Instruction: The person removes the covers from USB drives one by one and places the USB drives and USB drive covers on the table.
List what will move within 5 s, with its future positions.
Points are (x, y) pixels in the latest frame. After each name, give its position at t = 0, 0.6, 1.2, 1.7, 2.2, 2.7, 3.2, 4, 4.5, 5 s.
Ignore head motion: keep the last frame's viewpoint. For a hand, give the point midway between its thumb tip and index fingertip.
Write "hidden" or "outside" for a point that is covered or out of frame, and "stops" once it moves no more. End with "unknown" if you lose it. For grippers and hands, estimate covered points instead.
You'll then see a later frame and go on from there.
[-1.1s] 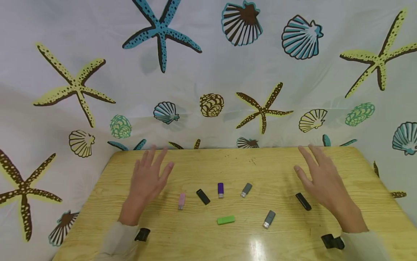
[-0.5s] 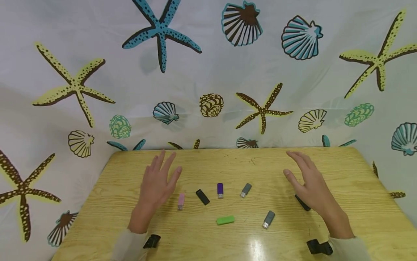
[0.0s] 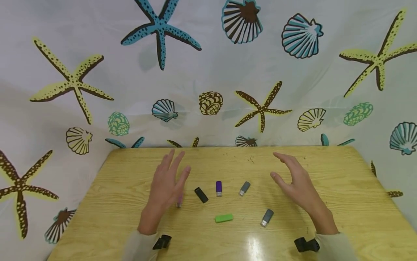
gray USB drive: (245, 188) (245, 188) (245, 188) (245, 189) (244, 193) (244, 186) (242, 182) (240, 179) (241, 180) (243, 182)
clear USB cover: (242, 193) (242, 193) (242, 193) (241, 194) (237, 194) (237, 187) (235, 181) stops
left hand: (178, 156) (188, 160) (194, 164) (199, 168) (210, 175) (215, 173) (222, 175) (221, 174) (222, 175) (223, 177)
right hand: (255, 159) (242, 167) (234, 177) (230, 183) (231, 187) (231, 181) (230, 178) stops

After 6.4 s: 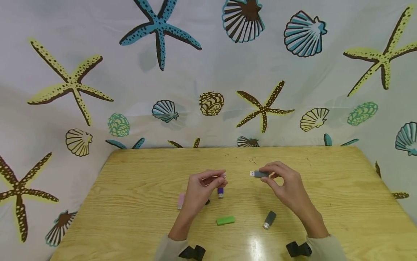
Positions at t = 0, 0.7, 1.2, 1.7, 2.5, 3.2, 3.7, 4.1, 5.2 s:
gray USB drive: (259, 174) (256, 170) (253, 161) (250, 154) (249, 154) (244, 157) stops
clear USB cover: (224, 176) (224, 172) (227, 161) (230, 157) (230, 154) (232, 157) (232, 157) (230, 156) hidden
left hand: (212, 171) (214, 166) (215, 158) (218, 153) (219, 150) (219, 153) (219, 152) (218, 153) (220, 159)
right hand: (245, 171) (242, 166) (239, 157) (237, 151) (234, 151) (231, 153) (231, 153) (235, 151) (247, 157)

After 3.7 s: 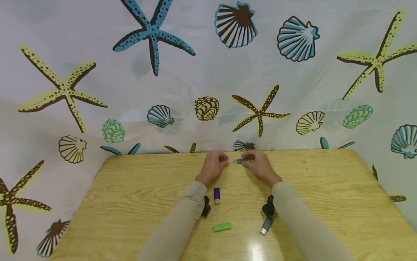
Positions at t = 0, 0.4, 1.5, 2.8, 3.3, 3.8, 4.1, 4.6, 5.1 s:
black USB drive: hidden hidden hidden (301, 210) (301, 207) (301, 210) (298, 209) (290, 209) (285, 207)
black USB cover: hidden hidden hidden (295, 201) (297, 201) (295, 205) (291, 205) (282, 205) (276, 203)
left hand: (216, 157) (214, 158) (216, 164) (230, 177) (241, 186) (252, 193) (256, 195) (261, 196) (261, 196)
right hand: (228, 157) (232, 155) (244, 162) (275, 187) (279, 197) (280, 203) (277, 203) (270, 202) (265, 201)

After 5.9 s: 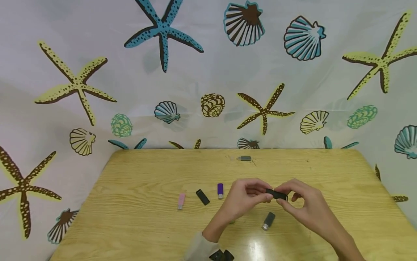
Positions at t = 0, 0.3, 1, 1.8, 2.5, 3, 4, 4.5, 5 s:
black USB drive: (279, 195) (273, 192) (261, 185) (254, 183) (253, 184) (254, 184) (254, 185) (253, 186) (273, 180)
black USB cover: (269, 192) (262, 189) (251, 183) (244, 181) (243, 182) (243, 183) (243, 184) (243, 185) (207, 168)
left hand: (255, 187) (249, 184) (238, 179) (232, 177) (230, 178) (231, 178) (231, 179) (230, 179) (201, 166)
right hand: (258, 189) (253, 186) (243, 181) (237, 179) (237, 180) (238, 180) (239, 181) (239, 182) (257, 176)

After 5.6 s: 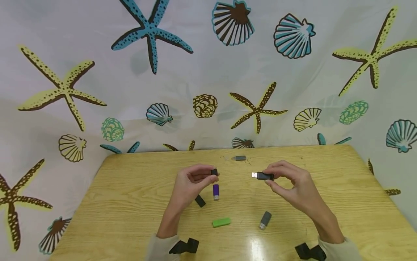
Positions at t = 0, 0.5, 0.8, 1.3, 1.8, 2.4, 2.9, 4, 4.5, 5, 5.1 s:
black USB drive: (263, 176) (263, 174) (261, 172) (257, 167) (253, 162) (247, 163) (246, 164) (241, 165) stops
black USB cover: (214, 173) (218, 171) (218, 170) (220, 165) (222, 162) (226, 163) stops
left hand: (204, 169) (208, 167) (208, 166) (209, 162) (211, 158) (214, 160) stops
right hand: (249, 174) (247, 171) (247, 169) (243, 165) (238, 160) (233, 160) (232, 160) (228, 162) (230, 160) (235, 161) (235, 163)

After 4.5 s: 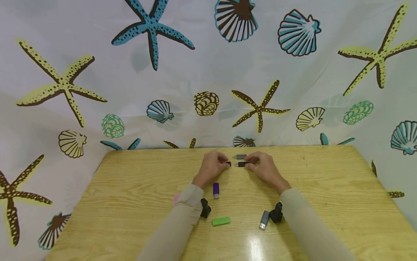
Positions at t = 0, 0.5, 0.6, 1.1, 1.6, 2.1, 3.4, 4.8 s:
gray USB drive: (265, 220) (265, 220) (265, 220) (265, 220) (265, 220) (265, 220) (268, 213) (255, 194)
left hand: (216, 159) (215, 161) (216, 162) (217, 168) (219, 177) (221, 184) (244, 200) (233, 187)
right hand: (230, 159) (235, 160) (236, 162) (241, 170) (244, 182) (243, 197) (251, 206) (239, 189)

